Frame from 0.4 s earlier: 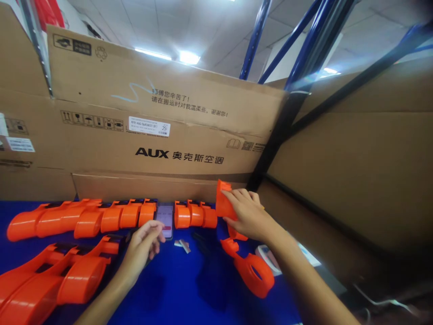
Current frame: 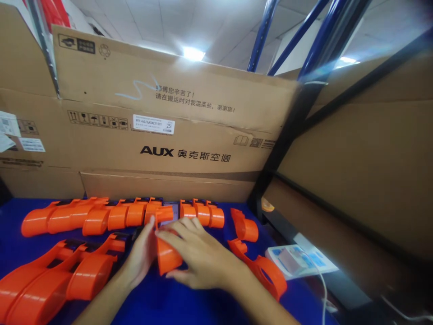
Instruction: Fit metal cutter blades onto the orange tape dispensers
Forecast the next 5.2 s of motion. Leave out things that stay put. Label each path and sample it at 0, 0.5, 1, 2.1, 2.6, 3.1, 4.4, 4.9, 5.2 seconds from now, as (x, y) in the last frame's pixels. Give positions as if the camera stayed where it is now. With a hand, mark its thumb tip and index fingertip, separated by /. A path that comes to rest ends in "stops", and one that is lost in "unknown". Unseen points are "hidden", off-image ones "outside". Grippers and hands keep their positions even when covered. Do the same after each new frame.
orange tape dispenser: (167, 246) (158, 248) (162, 253) (163, 259) (165, 262) (155, 263) (173, 266) (176, 271) (176, 268)
metal cutter blade: (184, 243) (184, 243) (190, 243) (189, 215) (183, 217) (184, 216) (176, 220) (166, 212) (159, 207)
black plastic blade holder: hidden hidden hidden hidden hidden hidden (194, 226) (186, 230) (181, 227)
left hand: (157, 217)/(169, 216) (157, 217)/(166, 233) (161, 220)/(169, 237) (166, 227)/(170, 220) (169, 224)/(171, 218) (161, 220)/(178, 238) (173, 230)/(170, 221) (180, 242)/(179, 228) (179, 237)/(176, 226)
right hand: (170, 276)/(157, 232) (190, 249)/(194, 246) (194, 246)/(194, 242) (191, 215)/(189, 214) (186, 220)/(182, 217) (192, 217)/(185, 219) (191, 226)/(192, 227) (183, 234)/(178, 225) (185, 233)/(177, 222)

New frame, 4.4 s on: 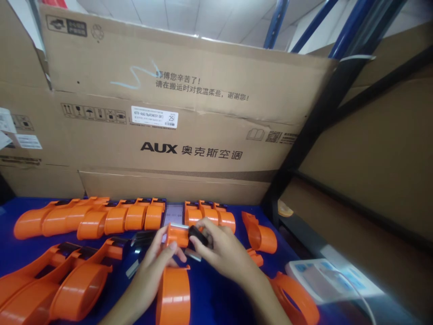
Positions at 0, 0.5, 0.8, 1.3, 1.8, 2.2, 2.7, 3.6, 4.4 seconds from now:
orange tape dispenser: (173, 284) (177, 290) (177, 287) (132, 257) (132, 259) (141, 267) (161, 282) (161, 282) (165, 290)
metal cutter blade: (179, 226) (167, 217) (159, 211) (147, 202) (147, 203) (154, 205) (168, 222) (169, 221) hidden
black plastic blade holder: (199, 236) (189, 241) (184, 237) (146, 207) (146, 208) (153, 211) (168, 228) (168, 227) hidden
small blue plastic cap: hidden hidden hidden hidden hidden hidden (187, 226) (192, 237) (177, 238)
left hand: (174, 239)/(172, 226) (182, 254)/(182, 234) (181, 248)/(179, 232) (142, 211)/(152, 228) (140, 212)/(151, 231) (153, 219)/(153, 226) (170, 232)/(168, 224) (171, 233)/(169, 220) (179, 244)/(181, 227)
right hand: (195, 235)/(197, 236) (186, 244)/(180, 232) (189, 243)/(179, 230) (178, 251)/(165, 240) (151, 278)/(151, 270) (161, 256)/(159, 261) (186, 229)/(194, 224) (187, 237)/(189, 238) (181, 232)/(186, 226)

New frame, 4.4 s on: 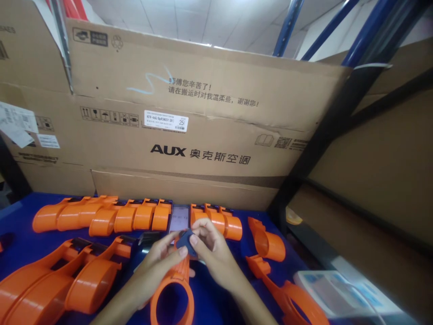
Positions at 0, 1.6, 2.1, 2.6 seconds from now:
orange tape dispenser: (173, 291) hidden hidden (171, 273)
small blue plastic cap: (185, 240) hidden hidden (164, 227)
translucent blue plastic cover: hidden (193, 239) (185, 233) (202, 237)
right hand: (190, 235)/(194, 229) (209, 233)/(209, 239) (195, 236)/(195, 228) (205, 226)/(212, 228)

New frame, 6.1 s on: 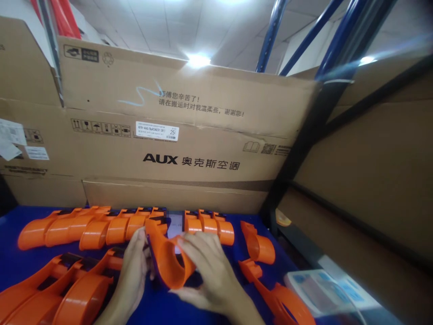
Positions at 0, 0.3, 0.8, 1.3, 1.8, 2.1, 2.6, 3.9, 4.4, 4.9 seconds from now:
orange tape dispenser: (169, 256) hidden (256, 238) (233, 238) stops
orange tape dispenser: (258, 246) (259, 246) (261, 247) (262, 248) (268, 226) (211, 247) (155, 284) (149, 297) (159, 301) (168, 305)
metal cutter blade: (193, 268) (193, 268) (193, 268) (193, 268) (193, 268) (193, 268) (188, 265) (185, 235) (184, 234) (174, 241)
translucent blue plastic cover: (154, 260) (220, 220) hidden hidden hidden hidden hidden hidden hidden hidden
left hand: (144, 230)/(151, 231) (146, 232)/(156, 234) (147, 233)/(156, 234) (150, 232)/(158, 233) (162, 240)/(166, 242) (168, 244)/(174, 237) (155, 231)/(165, 241) (160, 235)/(175, 251) unknown
right hand: (176, 285)/(180, 241) (233, 230)/(238, 200) (241, 237)/(239, 215) (259, 249)/(246, 221) (267, 237)/(259, 216) (223, 279)/(209, 239) (193, 266)/(189, 262) (191, 231)/(190, 239) (186, 236)/(183, 231) (185, 246)/(183, 228)

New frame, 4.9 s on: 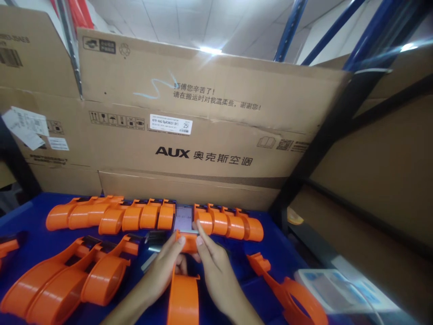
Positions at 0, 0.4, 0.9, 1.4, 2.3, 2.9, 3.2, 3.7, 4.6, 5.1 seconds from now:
orange tape dispenser: (184, 289) (177, 290) (183, 291) (182, 297) (176, 293) (177, 292) (178, 293) (180, 293) stops
black plastic blade holder: hidden hidden (218, 251) (197, 243) (187, 239) (189, 241) (189, 242) (188, 240) stops
small blue plastic cap: hidden hidden hidden hidden hidden hidden hidden (209, 249) (206, 236) (201, 245)
left hand: (185, 235)/(189, 242) (183, 232)/(189, 242) (188, 237)/(191, 242) (196, 254)/(196, 240) (187, 250)/(189, 242) (189, 250)/(191, 241) (189, 250)/(190, 237) (191, 243)/(192, 238) stops
right hand: (199, 237)/(196, 221) (213, 239)/(208, 236) (222, 253)/(221, 251) (203, 249)/(197, 239) (241, 256)/(237, 260) (225, 254)/(220, 249) (213, 262)/(214, 248) (204, 248)/(209, 260) (207, 238)/(204, 230) (200, 247)/(205, 253)

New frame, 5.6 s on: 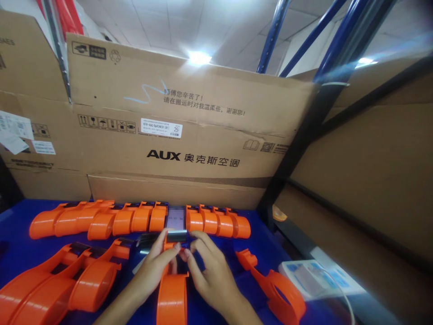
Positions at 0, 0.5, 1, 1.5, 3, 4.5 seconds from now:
orange tape dispenser: (173, 292) (166, 293) (173, 292) (163, 273) (165, 275) (180, 256)
small blue plastic cap: (188, 241) (189, 236) (181, 241) (162, 223) (165, 225) (162, 224)
translucent blue plastic cover: hidden hidden hidden (229, 300) (200, 276) (182, 230)
left hand: (180, 242)/(180, 232) (180, 243)/(181, 227) (185, 246)/(189, 232) (164, 225)/(177, 228) (167, 226)/(182, 236) (168, 228)/(166, 219)
right hand: (190, 251)/(189, 259) (193, 235)/(186, 227) (186, 239)/(191, 235) (214, 252)/(206, 249) (196, 246)/(191, 245) (189, 239)/(183, 224)

